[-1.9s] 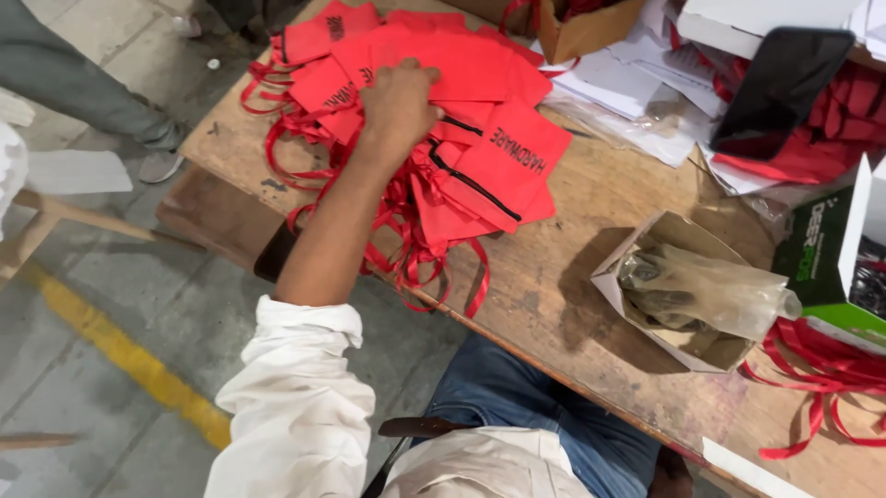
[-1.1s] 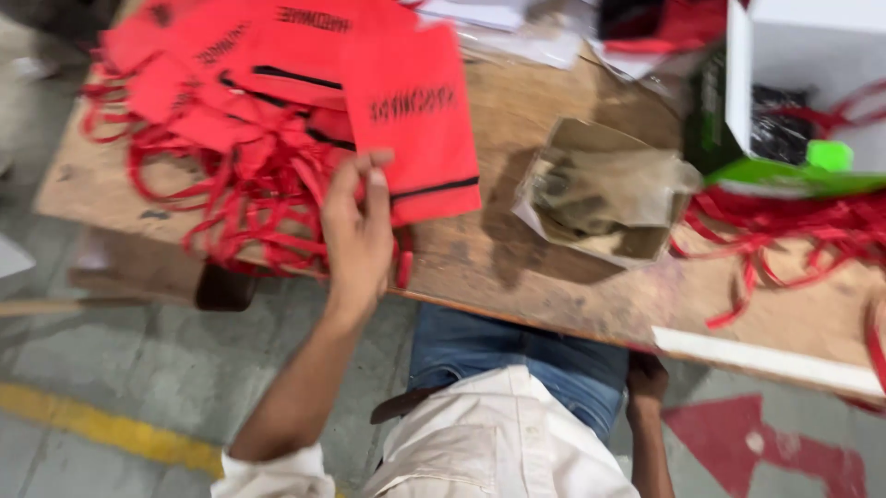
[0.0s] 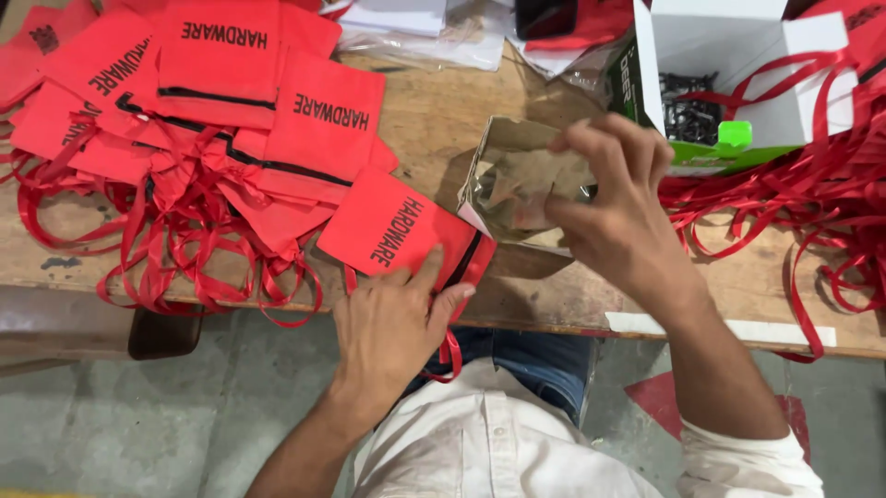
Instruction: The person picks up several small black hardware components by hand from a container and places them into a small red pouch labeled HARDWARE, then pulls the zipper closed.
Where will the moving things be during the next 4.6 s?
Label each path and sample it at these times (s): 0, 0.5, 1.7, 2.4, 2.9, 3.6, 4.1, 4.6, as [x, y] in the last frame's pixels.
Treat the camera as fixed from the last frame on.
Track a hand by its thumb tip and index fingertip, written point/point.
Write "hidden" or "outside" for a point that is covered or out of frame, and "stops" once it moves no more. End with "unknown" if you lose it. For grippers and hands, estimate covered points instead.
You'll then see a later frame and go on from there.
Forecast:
red HARDWARE zipper pouch: [406, 239] [383, 218] [392, 228] [408, 231] stops
small open cardboard box: [529, 187] [537, 174] [511, 179] [511, 179] [511, 179] [511, 179] [530, 114] [549, 104]
clear plastic bag of black screws: [533, 187] [539, 166] [550, 182] [547, 204] [531, 194] [545, 173] [562, 114] [570, 98]
bunch of small black screws: hidden hidden hidden hidden [544, 183] [619, 150] [698, 231] [608, 226]
left hand: [477, 292]/[447, 254] [508, 225]/[521, 207] [456, 270]/[465, 255] [427, 252]/[426, 241] [399, 236]/[424, 218] [494, 259]/[505, 239] [566, 211]/[553, 179] [545, 236]/[568, 222]
right hand: [559, 221]/[542, 214] [586, 278]/[564, 244] [530, 198]/[513, 186] [540, 188]/[527, 184] [549, 163]/[530, 166] [637, 141]/[616, 133] [721, 221]/[704, 208] [625, 215]/[609, 202]

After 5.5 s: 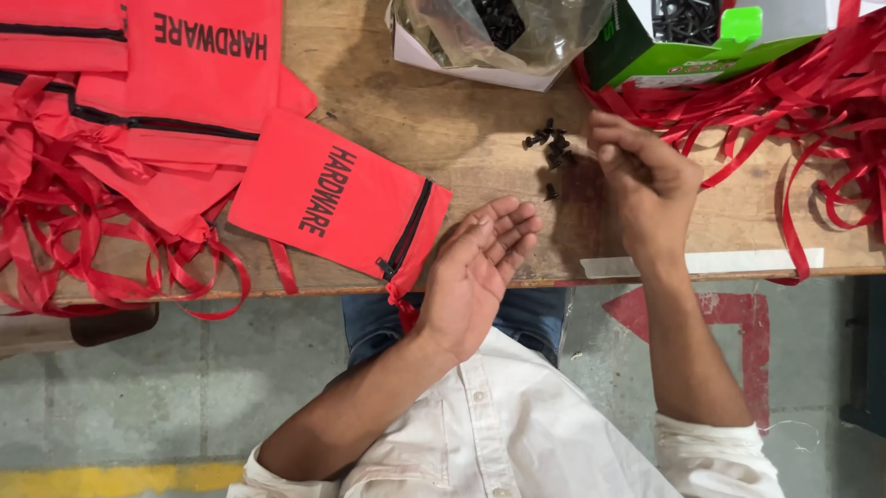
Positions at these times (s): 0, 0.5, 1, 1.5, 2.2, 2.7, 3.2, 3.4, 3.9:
bunch of small black screws: [551, 147] [551, 147] [499, 239] [503, 234] [510, 233] [507, 224] [504, 219] [507, 219] [513, 218]
left hand: [482, 221]/[514, 204] [450, 216]/[504, 198] [447, 210]/[508, 191] [452, 207]/[514, 188] [474, 196]/[534, 184] [456, 184]/[526, 171] [440, 179]/[520, 161] unknown
right hand: [600, 155]/[595, 134] [546, 198]/[550, 178] [565, 165]/[577, 145] [580, 175]/[588, 167] [578, 187]/[585, 166] [574, 223]/[591, 201] [572, 183]/[582, 162] [580, 178]/[587, 165] [581, 199]/[584, 185]

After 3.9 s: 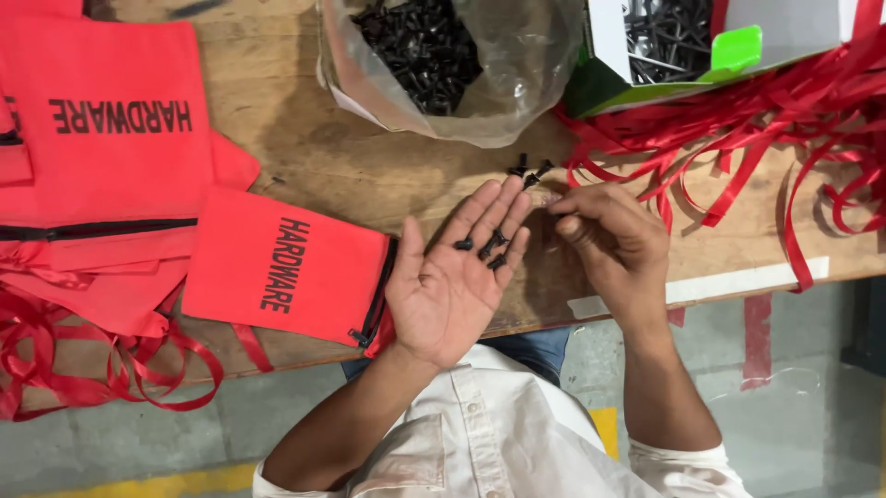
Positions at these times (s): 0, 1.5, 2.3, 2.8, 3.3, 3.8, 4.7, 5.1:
right hand: [561, 218]/[563, 204] [570, 191]/[568, 174] [528, 256]/[529, 236] [502, 280]/[505, 237] [486, 284]/[489, 237] [619, 250]/[587, 191] [615, 240]/[539, 196] [531, 210]/[469, 205]

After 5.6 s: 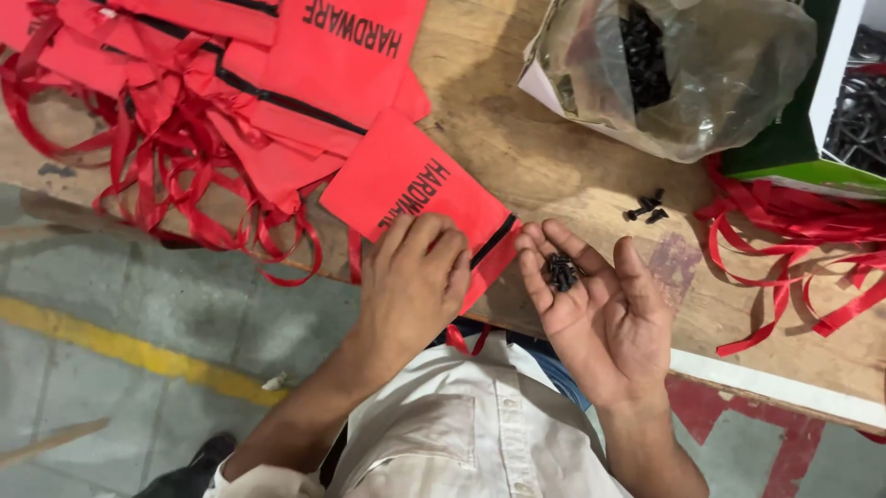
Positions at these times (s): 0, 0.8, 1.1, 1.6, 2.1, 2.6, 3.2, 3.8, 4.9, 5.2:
red HARDWARE zipper pouch: [419, 205] [469, 193] [541, 166] [546, 152] [535, 182] [532, 180] [536, 183] [516, 194] [512, 192] [503, 165]
bunch of small black screws: [561, 271] [558, 258] [552, 216] hidden hidden hidden hidden hidden hidden hidden
left hand: [468, 267]/[458, 244] [500, 231]/[494, 216] [530, 203]/[525, 189] [508, 180]/[494, 169] [512, 189]/[504, 178] [504, 196]/[493, 187] [505, 189]/[493, 177] [491, 192]/[485, 183] [522, 215]/[512, 207] [524, 215]/[525, 199]
right hand: [632, 240]/[553, 230] [616, 220]/[546, 220] [634, 176]/[550, 163] [657, 156]/[533, 134] outside [800, 55]/[795, 23] unknown

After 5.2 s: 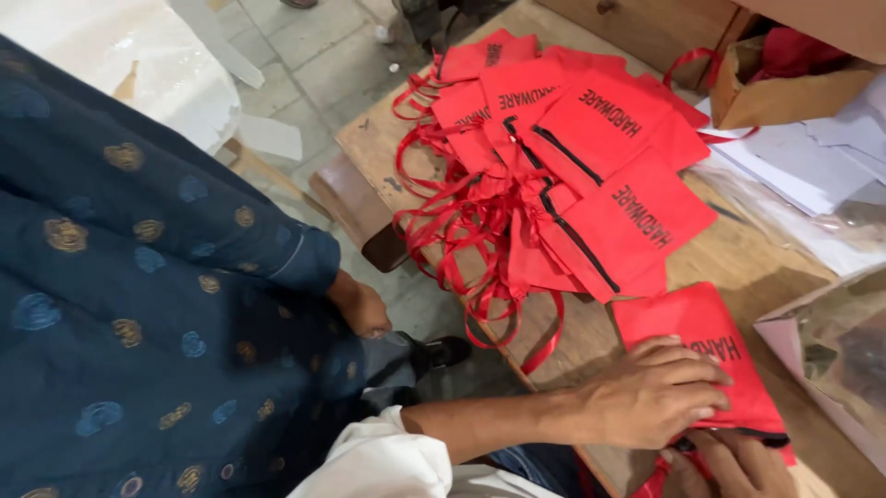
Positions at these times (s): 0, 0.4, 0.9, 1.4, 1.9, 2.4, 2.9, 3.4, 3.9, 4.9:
red HARDWARE zipper pouch: [699, 367] [698, 349] [710, 355] outside hidden outside hidden hidden hidden hidden
red HARDWARE zipper pouch: [630, 225] [630, 225] [630, 225] [630, 225] [630, 225] [630, 225] [629, 232] [678, 271] [707, 360] [718, 335]
left hand: [702, 417]/[710, 405] [659, 458]/[713, 395] [668, 457]/[720, 363] [667, 477]/[691, 361] [635, 437]/[657, 344] [668, 448]/[693, 355] [605, 283]/[616, 239] [663, 328]/[673, 319] [714, 436]/[739, 435] outside/[863, 490]
right hand: [675, 448]/[689, 436] [694, 475]/[691, 440] [793, 429]/[828, 420] outside unknown

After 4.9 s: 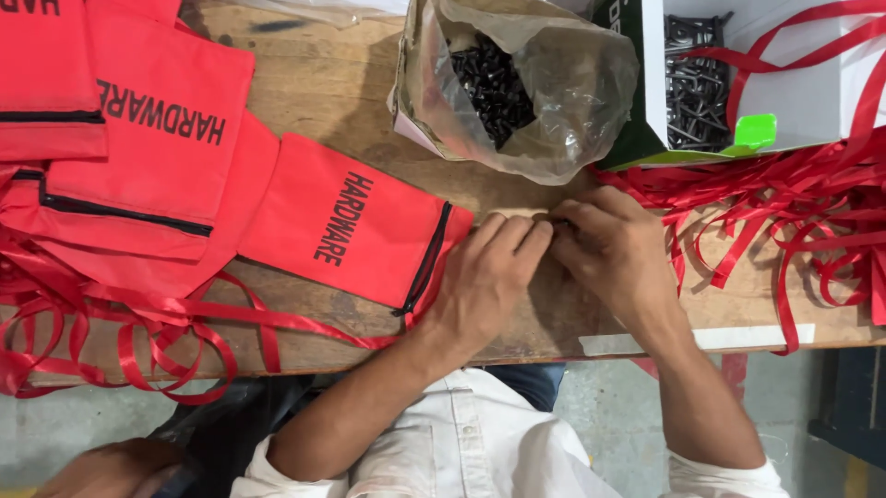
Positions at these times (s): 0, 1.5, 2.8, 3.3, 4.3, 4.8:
bunch of small black screws: hidden [512, 229] [522, 228] [537, 238] stops
left hand: [530, 255]/[546, 217] [474, 189]/[536, 192] [457, 179]/[533, 191] [476, 184]/[563, 196] stops
right hand: [563, 243]/[558, 209] [559, 238]/[576, 185] [514, 108]/[491, 101] [581, 259]/[571, 233] [518, 126]/[510, 121] [579, 245]/[587, 210]

